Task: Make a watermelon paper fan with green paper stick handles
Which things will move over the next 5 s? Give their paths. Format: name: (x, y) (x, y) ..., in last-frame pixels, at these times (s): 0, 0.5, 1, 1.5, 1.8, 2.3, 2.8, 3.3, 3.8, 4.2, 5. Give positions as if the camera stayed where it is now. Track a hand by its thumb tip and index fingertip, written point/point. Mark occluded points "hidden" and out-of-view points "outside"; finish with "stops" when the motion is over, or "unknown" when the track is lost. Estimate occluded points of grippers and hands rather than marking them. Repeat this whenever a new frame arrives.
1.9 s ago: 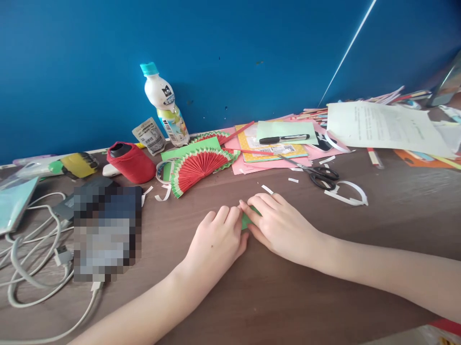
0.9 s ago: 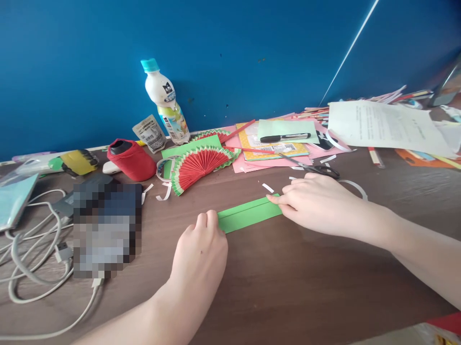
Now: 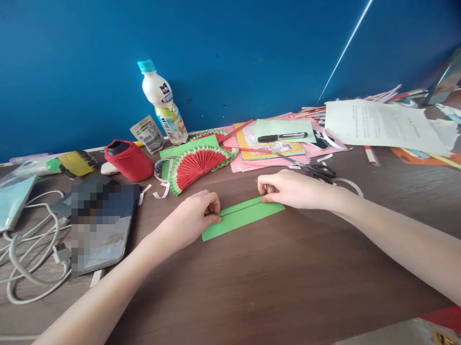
folded green paper strip: (243, 215) (241, 212) (241, 212) (240, 214) (240, 214) (242, 213) (240, 215) (247, 212) (224, 214) (231, 218) (237, 215)
roll of white double-sided tape: (161, 170) (161, 170) (161, 170) (161, 170) (161, 170) (161, 170) (161, 170) (161, 170) (157, 171) (146, 131) (233, 164)
left hand: (216, 214)/(215, 216) (208, 208)/(217, 213) (209, 213)/(217, 221) (230, 203)/(228, 207) (229, 202)/(234, 194) (225, 204)/(228, 191) (195, 212)/(208, 197) (243, 202)/(257, 197) (247, 205)/(250, 199) (246, 198)/(259, 189) (228, 178)/(233, 182)
right hand: (265, 198)/(269, 197) (268, 195)/(270, 201) (270, 200)/(272, 206) (241, 203)/(254, 205) (241, 201)/(243, 202) (245, 198)/(253, 197) (265, 196)/(270, 200) (266, 193)/(267, 194) (160, 184)/(157, 185) (140, 140)/(143, 139) (254, 164)/(252, 165)

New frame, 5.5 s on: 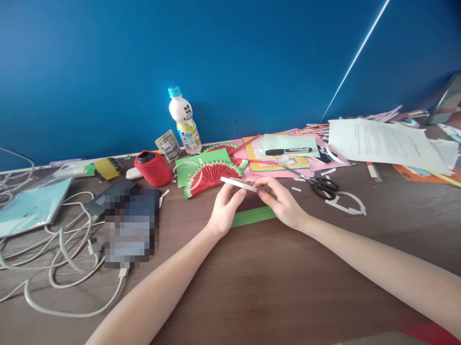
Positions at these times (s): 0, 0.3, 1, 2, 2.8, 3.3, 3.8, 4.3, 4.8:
roll of white double-sided tape: (239, 185) (239, 184) (246, 182) (243, 175) (250, 179) (254, 181) (252, 186) (249, 190) (254, 179)
left hand: (246, 190)/(249, 188) (250, 190)/(253, 193) (244, 202)/(257, 210) (251, 192)/(252, 196) (256, 196)/(259, 188) (246, 191)/(254, 194) (247, 192)/(249, 199) (245, 192)/(246, 191) (256, 195)/(255, 202)
right hand: (259, 192)/(254, 191) (274, 189)/(261, 187) (259, 194)/(255, 193) (258, 195)/(256, 195) (254, 198)/(258, 201) (266, 182)/(262, 174) (277, 163)/(275, 166) (258, 192)/(259, 199) (254, 189)/(259, 189)

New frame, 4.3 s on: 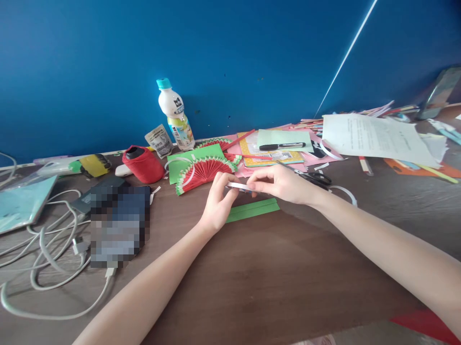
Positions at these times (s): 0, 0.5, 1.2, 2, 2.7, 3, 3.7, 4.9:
roll of white double-sided tape: (241, 186) (246, 174) (241, 176) (245, 173) (240, 175) (240, 180) (239, 180) (241, 189)
piece of white tape: hidden hidden hidden hidden (255, 177) (257, 182) (255, 188) (257, 203)
left hand: (236, 187)/(238, 187) (247, 190)/(246, 197) (248, 189)/(247, 197) (239, 184)/(244, 191) (240, 187)/(247, 194) (243, 186)/(243, 197) (239, 189)/(247, 195) (240, 183)/(247, 194)
right hand: (248, 187)/(249, 194) (244, 184)/(250, 184) (253, 173)/(255, 174) (258, 165)/(257, 155) (264, 171)/(263, 169) (267, 177)/(273, 182) (268, 191)/(283, 194) (268, 196)/(272, 196)

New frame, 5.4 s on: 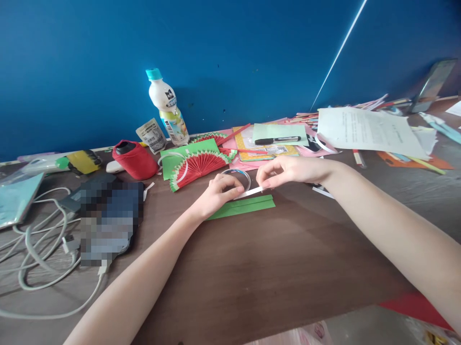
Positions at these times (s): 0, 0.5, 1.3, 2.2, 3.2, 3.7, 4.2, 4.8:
folded green paper strip: (237, 207) (245, 206) (246, 205) (247, 205) (246, 205) (243, 205) stops
piece of white tape: (250, 193) (255, 208) stops
left hand: (244, 189)/(241, 197) (249, 208)/(239, 212) (251, 208)/(240, 212) (250, 210)/(239, 211) (250, 210)/(236, 211) (245, 210)/(231, 209) (240, 211)/(243, 201) (244, 214)/(245, 209)
right hand: (265, 190)/(264, 192) (264, 208)/(274, 209) (266, 209)/(278, 208) (265, 209)/(278, 209) (272, 205)/(284, 202) (272, 206)/(284, 201) (273, 206)/(284, 202) (275, 203)/(288, 199)

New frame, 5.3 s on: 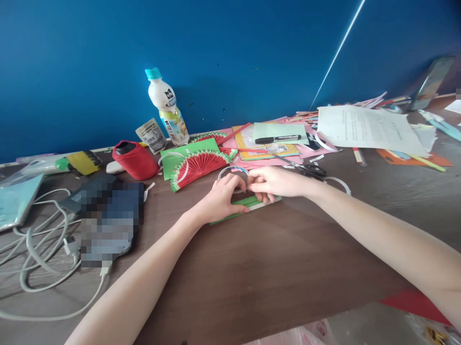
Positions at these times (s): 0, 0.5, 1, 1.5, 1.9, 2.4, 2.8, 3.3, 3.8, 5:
folded green paper strip: (245, 204) (250, 204) (250, 204) (250, 204) (250, 204) (250, 204) (250, 204) (250, 204) (250, 204) (256, 201)
roll of white double-sided tape: (234, 179) (237, 180) (233, 162) (239, 170) (238, 168) (238, 167) (240, 170) (239, 176) (230, 181) (226, 181)
piece of white tape: (261, 204) (267, 202) (267, 202) (267, 202) (267, 202) (267, 202) (267, 202) (267, 202) (267, 202) (281, 193)
piece of white tape: hidden hidden hidden hidden hidden hidden (243, 172) (261, 204) (241, 194) (232, 216)
left hand: (249, 210)/(245, 195) (238, 190)/(240, 191) (239, 177)/(238, 174) (241, 179)/(247, 178) (234, 178)/(240, 185) (237, 179)/(244, 180) (235, 179)/(244, 175) (230, 180)/(244, 177) (232, 189)/(232, 188) (229, 211)/(231, 213)
right hand: (251, 190)/(252, 191) (254, 187)/(256, 187) (250, 180)/(234, 169) (248, 172)/(253, 173) (248, 171)/(255, 174) (250, 171)/(256, 159) (251, 174)/(253, 162) (268, 183)/(257, 170) (245, 190)/(243, 174) (236, 212)/(246, 203)

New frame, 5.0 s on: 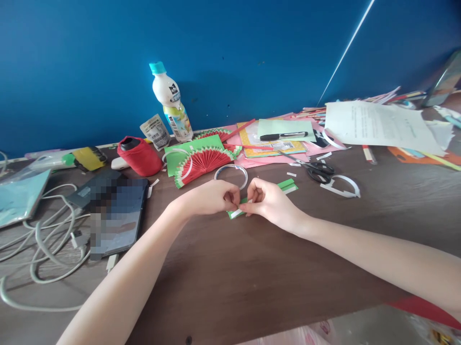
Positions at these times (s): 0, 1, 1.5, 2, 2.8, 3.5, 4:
right hand: (241, 209)/(252, 200) (244, 210)/(252, 203) (243, 209)/(251, 203) (245, 205)/(249, 202) (248, 207)/(252, 208) (257, 205)/(266, 200) (254, 204)/(264, 197)

